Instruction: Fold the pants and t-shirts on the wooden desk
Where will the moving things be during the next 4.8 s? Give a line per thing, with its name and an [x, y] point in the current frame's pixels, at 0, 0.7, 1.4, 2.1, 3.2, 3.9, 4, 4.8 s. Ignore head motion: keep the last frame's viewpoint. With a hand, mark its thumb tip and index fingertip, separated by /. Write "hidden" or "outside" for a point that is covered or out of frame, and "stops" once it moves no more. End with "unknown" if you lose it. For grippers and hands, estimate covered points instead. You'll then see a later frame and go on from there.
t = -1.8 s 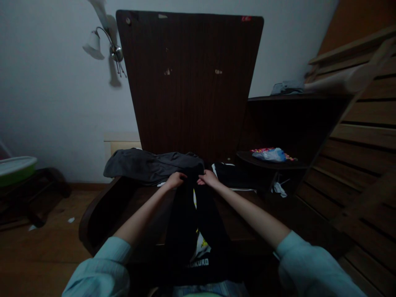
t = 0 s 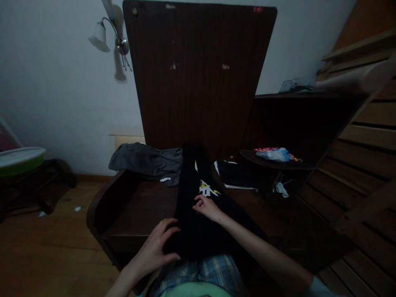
black printed t-shirt: [201, 206] [204, 204] [198, 193] [198, 200] [196, 201] [200, 203] stops
left hand: [179, 257]/[181, 232] [189, 227]/[193, 214] [181, 199]/[184, 192] [172, 219]/[170, 219] [157, 214]/[153, 216] [198, 244]/[206, 233] [196, 246]/[203, 229] [179, 251]/[182, 252]
right hand: [194, 207]/[193, 202] [215, 212]/[213, 200] [205, 203]/[203, 190] [197, 216]/[193, 214] [193, 216]/[192, 214] [194, 177]/[195, 175] [194, 179]/[195, 177] [192, 184]/[191, 179]

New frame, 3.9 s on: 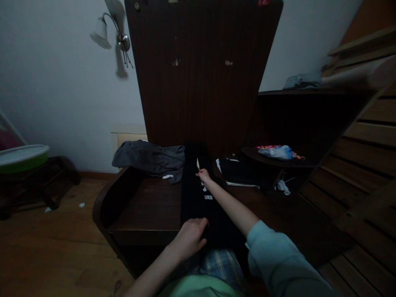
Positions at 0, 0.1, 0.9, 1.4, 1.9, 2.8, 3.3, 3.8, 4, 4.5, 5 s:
left hand: [201, 239]/[208, 229] [198, 241]/[205, 225] [182, 245]/[184, 246] [183, 255]/[183, 249] [202, 206]/[201, 195] [212, 205]/[213, 197] [222, 183]/[220, 179] [209, 180]/[207, 171] [208, 180]/[208, 172] [205, 177]/[210, 174] [203, 179]/[207, 177]
right hand: [196, 175]/[197, 172] [196, 177]/[197, 174] [194, 182]/[193, 176] [195, 181]/[196, 180] [219, 181]/[219, 179] [250, 212]/[247, 209] [229, 217]/[224, 204] [219, 244]/[208, 233] [218, 242]/[209, 238] [218, 228]/[212, 218] [237, 240]/[234, 235]

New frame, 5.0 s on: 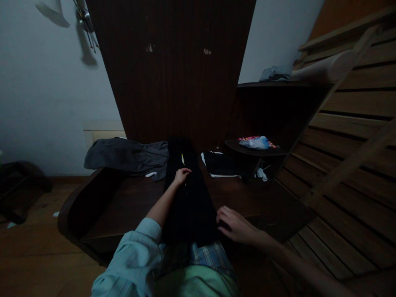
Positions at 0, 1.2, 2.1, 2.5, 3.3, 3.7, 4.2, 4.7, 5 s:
left hand: [188, 174]/[192, 172] [193, 202]/[196, 200] [193, 225]/[195, 224] [192, 219]/[195, 217] [191, 214]/[193, 201] [194, 222]/[195, 204] [193, 217]/[193, 200] [195, 219]/[195, 210] [197, 215]/[196, 201]
right hand: [220, 230]/[217, 225] [208, 197]/[205, 196] [216, 220]/[219, 220] [216, 241]/[217, 236] [227, 243]/[226, 247] [207, 198]/[203, 196] [201, 215]/[196, 202] [203, 212]/[201, 214] [193, 172]/[190, 172]

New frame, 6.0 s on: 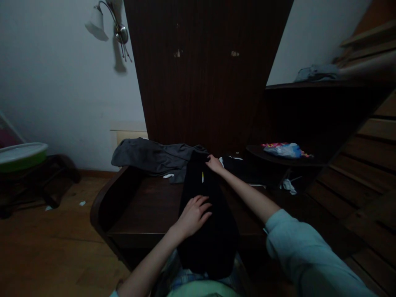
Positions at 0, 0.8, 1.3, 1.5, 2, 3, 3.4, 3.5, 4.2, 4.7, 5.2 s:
left hand: [210, 214]/[213, 207] [203, 200]/[205, 200] [203, 200]/[208, 193] [204, 200]/[207, 192] [204, 200]/[208, 192] [204, 200]/[208, 192] [204, 200]/[207, 192] [204, 200]/[207, 192] [204, 200]/[208, 192] [208, 201]/[206, 190] [201, 205]/[199, 191]
right hand: [207, 164]/[207, 159] [216, 179]/[215, 179] [212, 173]/[211, 173] [212, 171]/[212, 173] [213, 170]/[212, 170] [212, 175]/[211, 172] [215, 171]/[213, 170] [216, 170]/[214, 169] [199, 164]/[201, 166] [194, 174]/[196, 169] [209, 202]/[206, 189]

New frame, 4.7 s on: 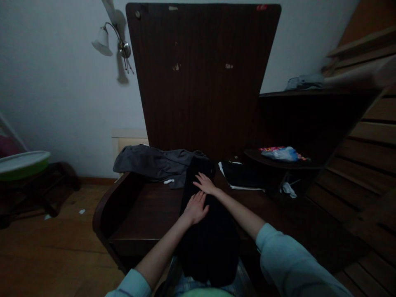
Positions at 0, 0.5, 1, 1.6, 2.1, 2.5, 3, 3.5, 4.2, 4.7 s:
black printed t-shirt: [209, 218] [204, 218] [206, 215] [207, 207] [207, 208] [209, 209] [209, 209] [210, 213] [214, 232] [208, 202]
left hand: [208, 206]/[206, 194] [201, 209]/[200, 195] [207, 228]/[205, 210] [206, 194]/[204, 185] [204, 189]/[202, 187] [203, 220]/[202, 207] [175, 246]/[196, 232] [180, 246]/[194, 237] [178, 280]/[190, 274] [185, 189]/[184, 191]
right hand: [194, 179]/[196, 174] [210, 206]/[206, 193] [211, 227]/[210, 212] [208, 193]/[209, 185] [209, 188]/[210, 183] [230, 208]/[224, 209] [250, 247]/[233, 234] [251, 247]/[233, 236] [289, 289]/[261, 283] [223, 195]/[225, 198]

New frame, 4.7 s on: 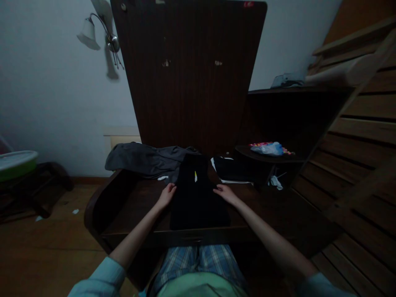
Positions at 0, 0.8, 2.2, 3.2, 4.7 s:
left hand: [177, 185]/[176, 187] [175, 190]/[178, 185] [181, 218]/[181, 206] [182, 215]/[178, 198] [182, 234]/[190, 216]
right hand: [212, 189]/[214, 192] [215, 192]/[211, 189] [220, 215]/[217, 202] [215, 216]/[212, 216] [207, 241]/[205, 217]

